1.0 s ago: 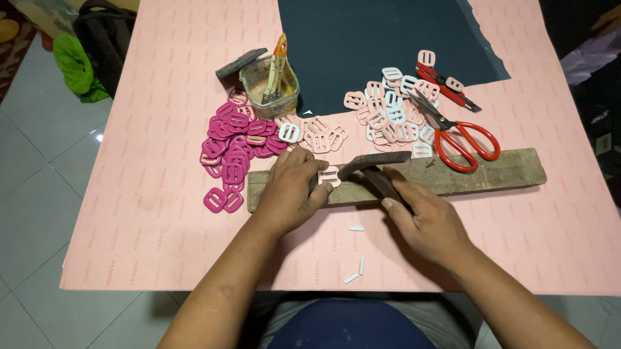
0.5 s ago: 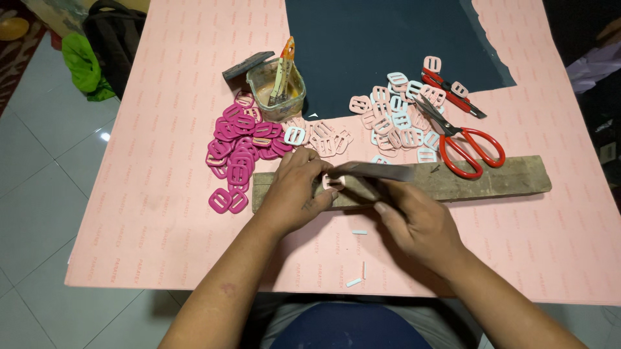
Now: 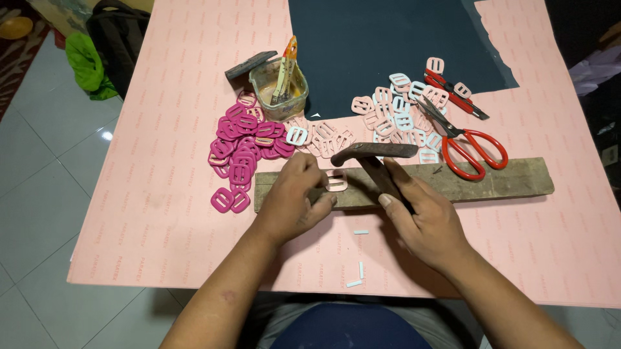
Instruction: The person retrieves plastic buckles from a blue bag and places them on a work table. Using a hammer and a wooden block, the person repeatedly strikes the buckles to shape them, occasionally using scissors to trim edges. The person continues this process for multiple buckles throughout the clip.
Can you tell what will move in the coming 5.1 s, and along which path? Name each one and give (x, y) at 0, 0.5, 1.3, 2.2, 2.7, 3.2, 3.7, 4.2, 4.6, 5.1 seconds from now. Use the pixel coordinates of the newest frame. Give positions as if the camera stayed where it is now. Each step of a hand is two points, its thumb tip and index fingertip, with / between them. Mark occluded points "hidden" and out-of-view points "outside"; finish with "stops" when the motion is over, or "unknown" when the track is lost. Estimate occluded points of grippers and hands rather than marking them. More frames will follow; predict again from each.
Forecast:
hammer with wooden handle: (378, 173) (384, 181) (381, 198) (410, 153) (430, 151) (426, 153) (388, 189) (370, 196) (370, 191) (374, 211)
pale pink plastic buckle: (336, 180) (337, 180) (302, 123) stops
pale pink plastic buckle: hidden hidden hidden hidden hidden (351, 147) (340, 187) stops
left hand: (331, 199)/(321, 184) (330, 197)/(326, 194) (310, 188)/(316, 172) (328, 157)/(318, 138) (382, 141)/(387, 122) (349, 149)/(344, 144) (304, 176)/(309, 163) (324, 189)/(324, 181) (330, 196)/(329, 192) (329, 197)/(326, 192)
right hand: (386, 202)/(389, 162) (383, 203)/(389, 168) (388, 226)/(389, 193) (412, 165)/(411, 146) (423, 169)/(432, 153) (411, 173)/(429, 152) (383, 221)/(403, 178) (376, 230)/(379, 186) (375, 225)/(382, 182) (377, 239)/(374, 204)

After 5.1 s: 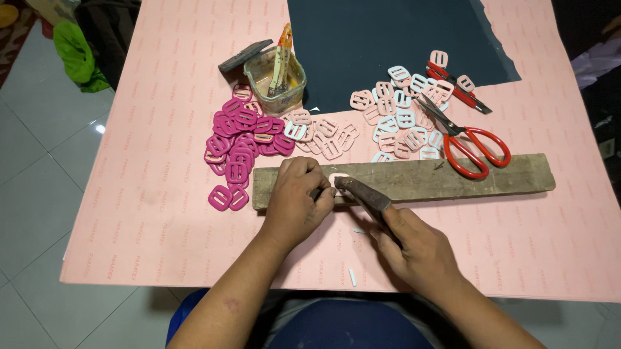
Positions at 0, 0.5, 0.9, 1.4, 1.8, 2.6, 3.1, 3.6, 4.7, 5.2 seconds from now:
hammer with wooden handle: (374, 207) (381, 210) (382, 205) (377, 193) (384, 184) (384, 200) (385, 211) (441, 150) (442, 152) (394, 201)
pale pink plastic buckle: hidden hidden hidden hidden hidden hidden hidden hidden (368, 169) (357, 185)
left hand: (329, 192)/(325, 188) (335, 201)/(331, 159) (337, 199)/(332, 161) (338, 201)/(332, 166) (331, 197)/(337, 164) (336, 200)/(335, 192) (337, 196)/(335, 190) (328, 176)/(326, 172) (359, 167)/(359, 160) (327, 159)/(332, 150)
right hand: (377, 235)/(374, 199) (383, 240)/(386, 210) (389, 241)/(391, 202) (384, 226)/(388, 182) (387, 221)/(401, 178) (390, 238)/(397, 193) (390, 246)/(394, 202) (431, 170)/(435, 150) (431, 171)/(433, 153) (399, 234)/(404, 190)

